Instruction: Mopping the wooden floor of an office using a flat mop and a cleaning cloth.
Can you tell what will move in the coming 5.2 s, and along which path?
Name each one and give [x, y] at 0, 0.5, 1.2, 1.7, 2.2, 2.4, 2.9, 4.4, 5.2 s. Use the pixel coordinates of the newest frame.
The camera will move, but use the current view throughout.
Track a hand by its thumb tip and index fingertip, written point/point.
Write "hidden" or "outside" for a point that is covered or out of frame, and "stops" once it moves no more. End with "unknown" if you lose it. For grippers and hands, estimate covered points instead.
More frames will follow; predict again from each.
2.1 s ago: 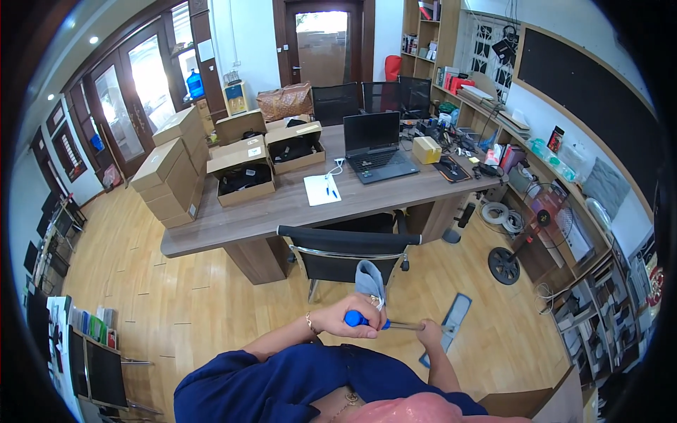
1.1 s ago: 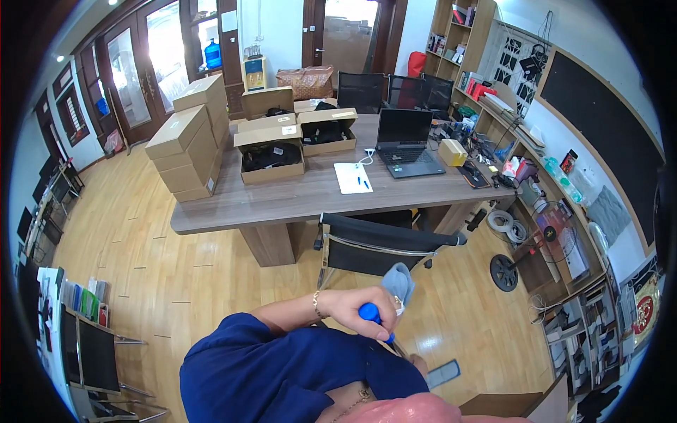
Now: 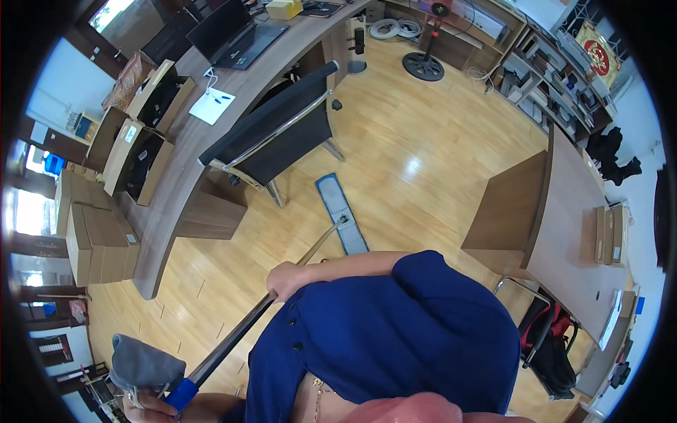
flat mop with blue grip: [271, 297] [389, 247] [406, 219] [371, 198] [336, 85] [322, 80] [357, 65] [416, 116] [298, 209]
grey cloth face mask: [144, 363] [290, 284] [280, 232] [175, 180] [184, 152] [199, 136] [237, 91] [251, 69] [192, 205]
black chair with chrome frame: [277, 132] [277, 132] [277, 132] [277, 132] [279, 132] [278, 130] [293, 108] [311, 81] [304, 89]
left hand: outside/[170, 421] [308, 366]/[300, 351] [256, 256]/[261, 210] [207, 160]/[191, 149] [224, 151]/[214, 151] [227, 146]/[216, 150] [258, 97]/[246, 108] [272, 71]/[266, 68] [218, 274]/[212, 255]
right hand: [280, 300]/[283, 294] [380, 246]/[383, 243] [407, 215]/[413, 213] [374, 206]/[383, 197] [334, 97]/[338, 72] [319, 89]/[323, 65] [326, 47]/[328, 30] [406, 99]/[403, 94] [318, 206]/[320, 205]

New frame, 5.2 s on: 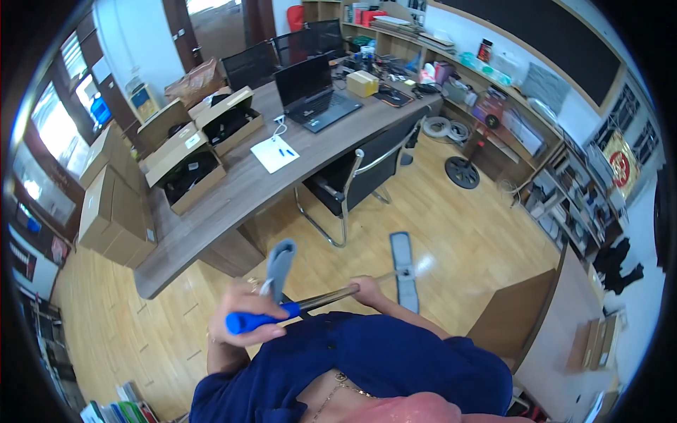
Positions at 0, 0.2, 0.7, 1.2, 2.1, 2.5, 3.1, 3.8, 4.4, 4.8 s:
flat mop with blue grip: [345, 293] [333, 298] [393, 350] [401, 373] [205, 375] [216, 376] [308, 377] [290, 386] [188, 370] [201, 398]
grey cloth face mask: [279, 268] [248, 287] [370, 357] [379, 398] [138, 400] [161, 415] [263, 421] [237, 422] [133, 422] outside
left hand: [287, 335]/[285, 317] [289, 363]/[282, 343] outside/[357, 415] outside/[350, 421] outside/[139, 417] outside outside outside outside outside
right hand: [350, 290]/[351, 290] [332, 291]/[336, 291] [374, 333]/[384, 335] [393, 355]/[395, 357] [231, 358]/[234, 358] [240, 356]/[242, 355] [334, 356]/[344, 350] [329, 373]/[327, 362] [230, 377]/[231, 368] [235, 375]/[238, 370]

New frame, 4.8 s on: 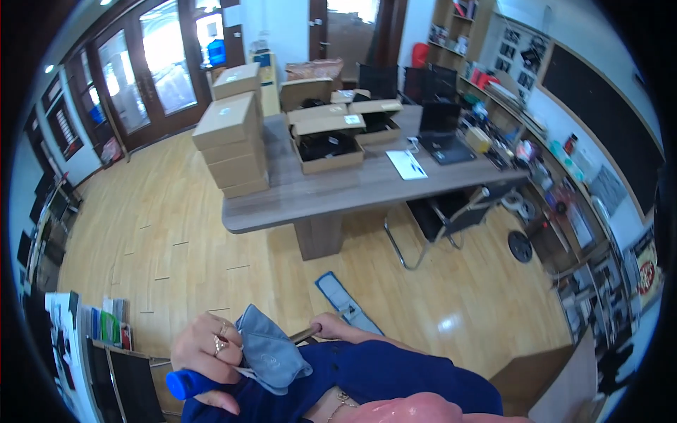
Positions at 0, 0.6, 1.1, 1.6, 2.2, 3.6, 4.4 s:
flat mop with blue grip: [308, 333] [396, 388] outside [424, 422] [372, 389] outside [483, 358]
grey cloth face mask: [269, 350] [365, 366] outside [426, 416] outside [485, 409] [515, 348]
left hand: [243, 407]/[236, 375] [308, 375]/[334, 366] outside outside/[404, 422] outside [467, 406]/[479, 396] [495, 354]/[503, 349]
right hand: [312, 332]/[319, 329] [369, 382]/[372, 383] outside [406, 407]/[406, 411] [347, 367]/[352, 367] [407, 411]/[408, 415] [457, 346]/[461, 350]

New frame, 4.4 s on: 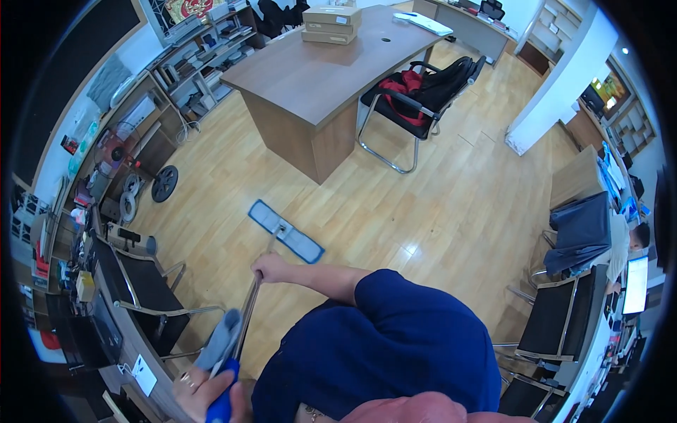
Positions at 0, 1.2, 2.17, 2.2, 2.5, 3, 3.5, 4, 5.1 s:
flat mop with blue grip: [257, 281] [281, 176] [198, 244] [199, 244] [216, 224] [279, 185] [255, 186] [218, 181] [169, 143]
grey cloth face mask: [220, 341] [279, 187] [206, 255] [206, 254] [220, 233] [284, 186] [260, 184] [219, 189] [181, 162]
left hand: [242, 375]/[231, 375] [299, 197]/[296, 197] [227, 253]/[224, 255] [227, 253]/[225, 256] [242, 234]/[240, 234] [308, 198]/[303, 197] [282, 193]/[279, 192] [242, 190]/[238, 190] [194, 160]/[192, 161]
right hand: [263, 279]/[265, 273] [330, 126]/[333, 134] [203, 201]/[212, 202] [205, 204]/[216, 204] [227, 189]/[242, 191] [278, 200]/[301, 194] [250, 209]/[265, 204] [231, 169]/[240, 169] [159, 102]/[166, 102]

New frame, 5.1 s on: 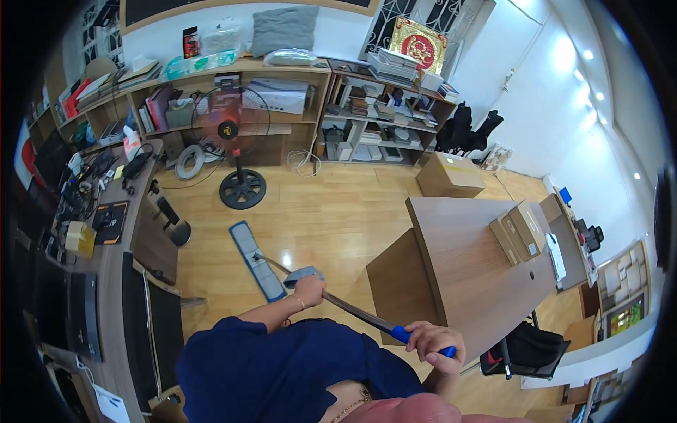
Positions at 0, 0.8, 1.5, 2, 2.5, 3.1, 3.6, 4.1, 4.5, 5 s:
flat mop with blue grip: [331, 298] [409, 355] [373, 404] outside [395, 422] outside outside outside outside outside
grey cloth face mask: [303, 276] [382, 315] outside outside outside outside outside hidden hidden hidden
left hand: [321, 294]/[319, 293] [383, 342]/[380, 333] outside outside outside outside outside outside unknown
right hand: [429, 362]/[431, 361] outside/[476, 418] [338, 360]/[343, 354] [348, 417]/[350, 410] outside/[394, 421] outside outside outside outside outside

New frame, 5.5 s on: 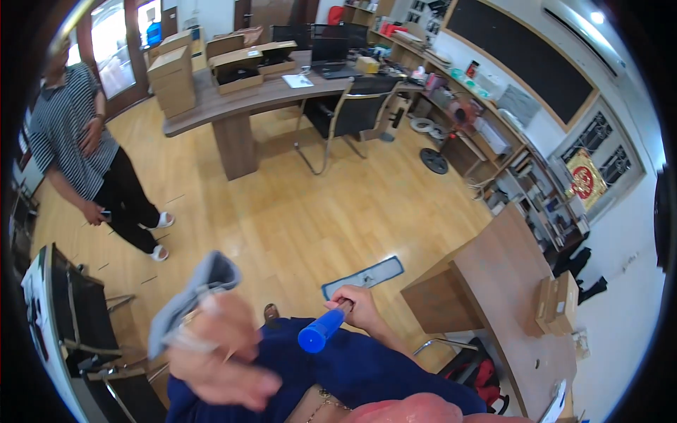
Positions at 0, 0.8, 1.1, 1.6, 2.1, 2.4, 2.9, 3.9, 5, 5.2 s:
flat mop with blue grip: [345, 308] [319, 317] [329, 303] [329, 300] [243, 274] [208, 247] [226, 214] [211, 220] [262, 374] [282, 404]
grey cloth face mask: [196, 296] [253, 292] [262, 286] [265, 284] [195, 248] [172, 225] [185, 193] [124, 215] [201, 284] [257, 340]
left hand: [263, 405]/[271, 386] [324, 354]/[313, 350] [306, 349]/[291, 344] [310, 359]/[296, 351] [229, 306]/[222, 302] [189, 276]/[188, 272] [183, 243]/[181, 237] [127, 251]/[126, 246] [143, 315]/[158, 315] [218, 374]/[222, 369]
right hand: [327, 304]/[336, 303] [483, 247]/[477, 243] [394, 289]/[390, 287] [415, 301]/[416, 283] outside [147, 385]/[160, 378] [112, 329]/[109, 307] [213, 234]/[224, 236] [266, 367]/[270, 378] [287, 403]/[289, 410]

